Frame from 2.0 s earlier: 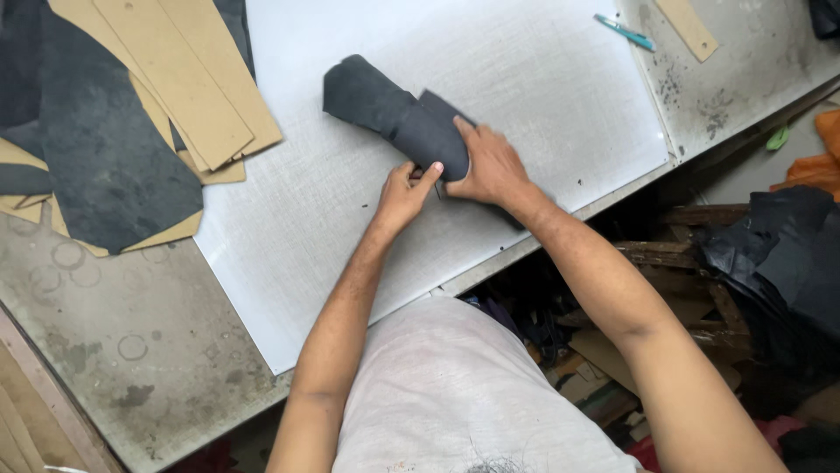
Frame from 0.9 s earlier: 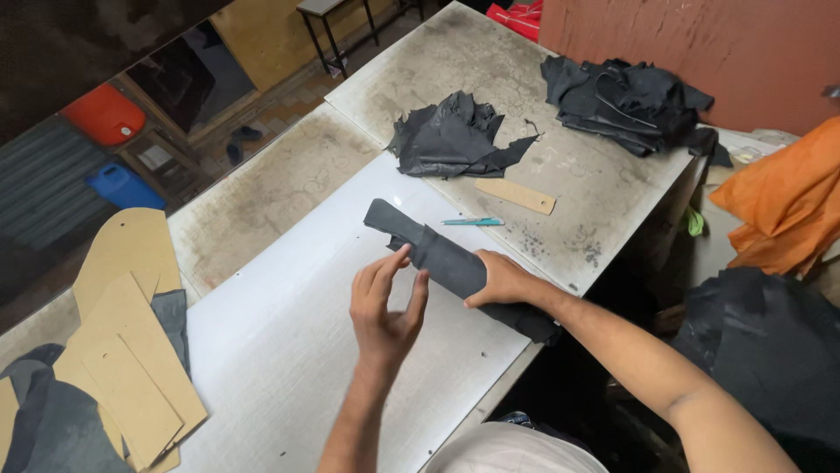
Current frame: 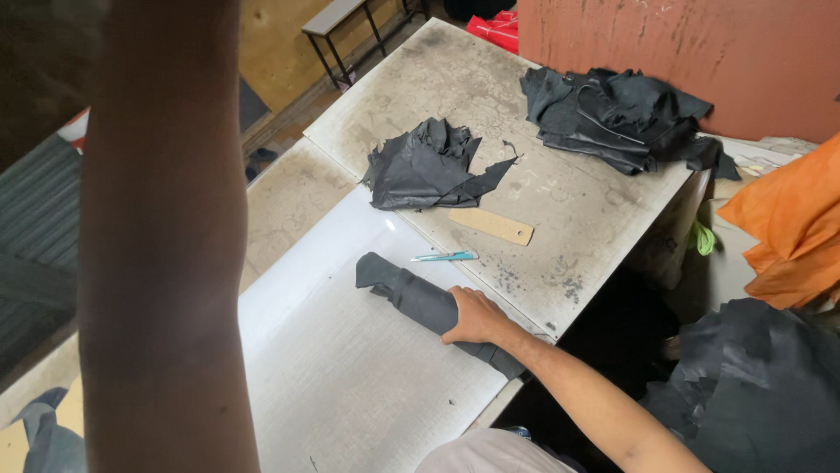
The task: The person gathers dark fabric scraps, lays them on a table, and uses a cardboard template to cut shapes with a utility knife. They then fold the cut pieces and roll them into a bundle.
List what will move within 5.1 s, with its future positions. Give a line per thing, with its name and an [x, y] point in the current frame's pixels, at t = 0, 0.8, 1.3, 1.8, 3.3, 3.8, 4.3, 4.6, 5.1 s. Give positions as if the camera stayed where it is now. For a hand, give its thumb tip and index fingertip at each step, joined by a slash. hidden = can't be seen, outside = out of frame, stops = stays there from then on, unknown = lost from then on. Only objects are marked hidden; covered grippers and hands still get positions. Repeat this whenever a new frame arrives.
rolled dark leather bundle: [433, 309] [434, 299] [344, 379] [306, 448] [301, 454] outside [286, 444] [300, 439] [297, 438]
thin dark leather strip: hidden [342, 264] [336, 425] [312, 397] [278, 418] [304, 419] [299, 451] [326, 448] [318, 445]
left hand: [352, 29]/[338, 30] [305, 300]/[301, 308] outside outside [292, 440]/[288, 444] outside [289, 458]/[287, 463] [302, 455]/[301, 458] [300, 457]/[303, 452]
right hand: [445, 343]/[454, 292] [445, 333]/[457, 285] [364, 425]/[365, 360] outside/[323, 422] [276, 412]/[262, 415] [294, 410]/[299, 403] [296, 464]/[285, 444] [326, 450]/[331, 445] [319, 452]/[320, 449]

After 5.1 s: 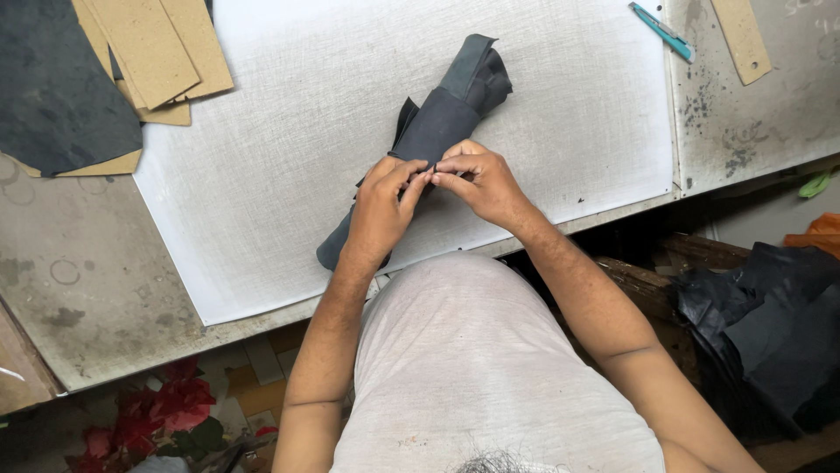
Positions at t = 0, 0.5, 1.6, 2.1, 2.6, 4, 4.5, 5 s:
rolled dark leather bundle: [420, 151] [421, 152] [428, 155] [439, 153] [441, 155] [608, 299] [603, 367] hidden
thin dark leather strip: [430, 169] [418, 169] [431, 164] [451, 170] [451, 172] hidden hidden hidden
left hand: [427, 175]/[427, 170] [427, 185]/[419, 179] [430, 170]/[426, 160] [447, 174]/[443, 167] [448, 175]/[449, 167] [539, 346]/[577, 297] [484, 356]/[488, 336] [475, 353]/[473, 337]
right hand: [437, 178]/[435, 175] [432, 179]/[428, 186] [435, 173]/[432, 172] [456, 174]/[453, 172] [456, 176]/[449, 178] [561, 313]/[558, 288] [618, 367]/[591, 357] [627, 332]/[629, 324]

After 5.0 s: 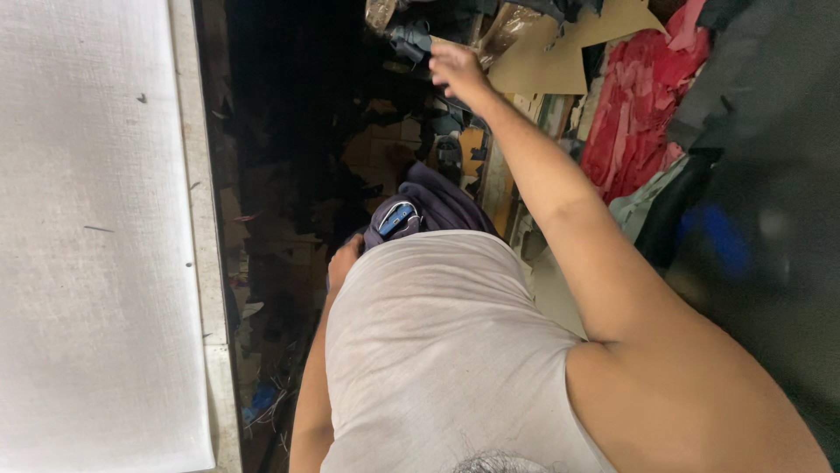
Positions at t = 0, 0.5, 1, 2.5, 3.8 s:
left hand: [374, 250]/[365, 238] [335, 256]/[334, 246] [293, 320]/[294, 314] outside [85, 460]/[79, 448]
right hand: [431, 59]/[433, 42] [428, 232]/[431, 235] [208, 258]/[206, 257] [93, 303]/[97, 300] outside

